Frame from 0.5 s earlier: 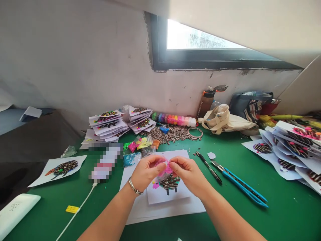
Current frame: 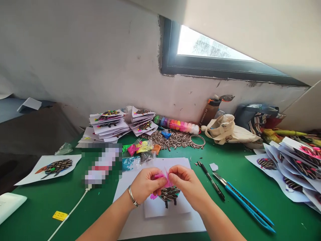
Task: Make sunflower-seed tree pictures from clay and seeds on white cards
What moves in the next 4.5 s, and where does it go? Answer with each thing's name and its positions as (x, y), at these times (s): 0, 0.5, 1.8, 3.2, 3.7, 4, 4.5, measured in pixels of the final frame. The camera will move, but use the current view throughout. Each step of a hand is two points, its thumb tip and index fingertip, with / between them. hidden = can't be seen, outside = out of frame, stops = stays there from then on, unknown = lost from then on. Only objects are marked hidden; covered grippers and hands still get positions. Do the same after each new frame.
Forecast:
small bag of pink clay: (161, 181) (161, 181) (163, 181) (160, 177) (161, 180) (160, 177) (157, 171)
left hand: (169, 179)/(162, 185) (171, 179)/(160, 186) (166, 176)/(163, 185) (165, 172)/(161, 182) (167, 173)/(162, 184) (166, 172)/(160, 182) (163, 167)/(158, 177)
right hand: (169, 174)/(170, 178) (169, 176)/(168, 181) (170, 177)/(171, 186) (164, 182)/(160, 179) (163, 185)/(170, 188) (165, 184)/(168, 186) (176, 166)/(177, 173)

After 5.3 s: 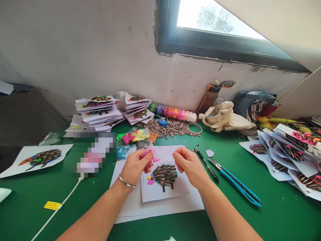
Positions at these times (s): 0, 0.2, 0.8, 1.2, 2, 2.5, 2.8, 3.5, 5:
small bag of pink clay: (151, 156) (151, 155) (150, 154) (150, 154) (150, 153) (150, 152) (150, 152) (151, 153) (131, 151)
small bag of pale yellow clay: (141, 135) (141, 135) (141, 135) (141, 135) (141, 135) (141, 135) (141, 135) (141, 135) (145, 129)
left hand: (155, 151)/(153, 159) (155, 152)/(153, 159) (154, 151)/(152, 158) (154, 150)/(151, 158) (153, 150)/(151, 157) (153, 150)/(152, 157) (153, 150)/(151, 158) (154, 151)/(151, 159) (126, 140)/(128, 138)
right hand: (173, 153)/(175, 160) (173, 155)/(173, 157) (174, 154)/(170, 155) (177, 156)/(174, 154) (178, 169)/(173, 168) (177, 170)/(172, 172) (176, 171)/(170, 173) (178, 168)/(173, 169) (153, 127)/(148, 126)

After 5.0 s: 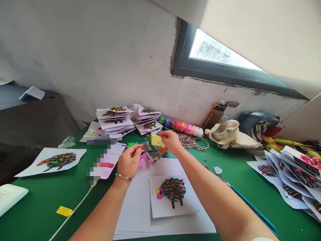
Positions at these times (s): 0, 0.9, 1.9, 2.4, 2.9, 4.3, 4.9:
small bag of pale yellow clay: (157, 140) (169, 177) (170, 179) (172, 180) stops
left hand: (141, 149)/(142, 147) (171, 167)/(167, 170) (172, 170)/(167, 175) (175, 172)/(169, 176) (177, 174)/(171, 174) (176, 173)/(172, 174) (173, 170)/(171, 176)
right hand: (164, 138)/(159, 137) (176, 172)/(175, 177) (175, 184)/(180, 189) (175, 187)/(182, 192) (178, 185)/(185, 191) (176, 180)/(178, 187) (180, 178)/(183, 190)

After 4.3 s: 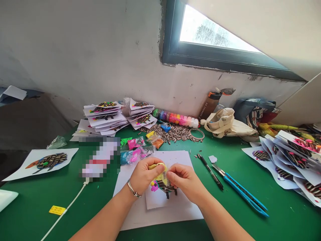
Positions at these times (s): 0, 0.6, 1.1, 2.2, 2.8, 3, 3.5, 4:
left hand: (167, 166)/(164, 167) (163, 163)/(162, 169) (167, 166)/(162, 176) (167, 163)/(164, 173) (167, 163)/(165, 172) (167, 163)/(164, 172) (166, 162)/(163, 171) (158, 156)/(157, 163)
right hand: (167, 173)/(169, 179) (170, 170)/(174, 181) (168, 179)/(165, 170) (169, 174)/(168, 167) (174, 172)/(168, 167) (170, 173)/(166, 167) (173, 170)/(168, 165) (174, 164)/(174, 165)

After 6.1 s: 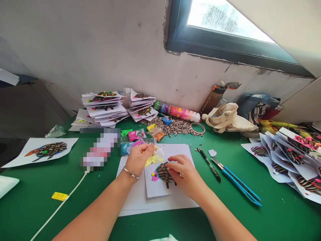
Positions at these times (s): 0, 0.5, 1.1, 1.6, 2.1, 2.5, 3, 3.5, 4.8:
small bag of pale yellow clay: (154, 157) (154, 158) (154, 158) (154, 157) (154, 158) (156, 159) (146, 143) (135, 135) (142, 137)
left hand: (156, 145)/(156, 151) (156, 145)/(156, 151) (155, 145)/(155, 151) (155, 145)/(155, 152) (157, 145)/(156, 151) (159, 147)/(159, 152) (146, 139)/(145, 138) (133, 134)/(130, 128) (141, 139)/(136, 130)
right hand: (172, 168)/(164, 168) (177, 169)/(165, 164) (180, 171)/(167, 167) (179, 170)/(169, 170) (179, 171)/(168, 172) (181, 161)/(174, 157) (174, 145)/(167, 144) (159, 134)/(155, 137) (175, 127)/(171, 128)

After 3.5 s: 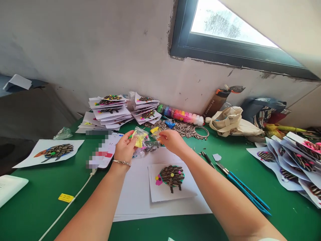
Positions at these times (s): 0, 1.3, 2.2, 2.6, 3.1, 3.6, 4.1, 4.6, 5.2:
small bag of pale yellow clay: (139, 138) (146, 139) stops
small bag of blue clay: (170, 124) (170, 124) (166, 123) (167, 122) (166, 120) (161, 147) (169, 161) (168, 173) (169, 175)
left hand: (138, 137)/(134, 131) (145, 141)/(141, 133) (146, 144)/(149, 143) (149, 145)/(151, 144) (149, 146)/(152, 145) (161, 148)/(160, 147) (169, 154)/(167, 162) (174, 161)/(170, 170) (174, 160)/(169, 173)
right hand: (163, 137)/(159, 140) (179, 130)/(175, 131) (171, 128)/(172, 125) (171, 127)/(172, 127) (167, 126)/(168, 124) (160, 159)/(160, 163) (175, 155)/(171, 155) (174, 162)/(174, 168) (174, 163)/(180, 176)

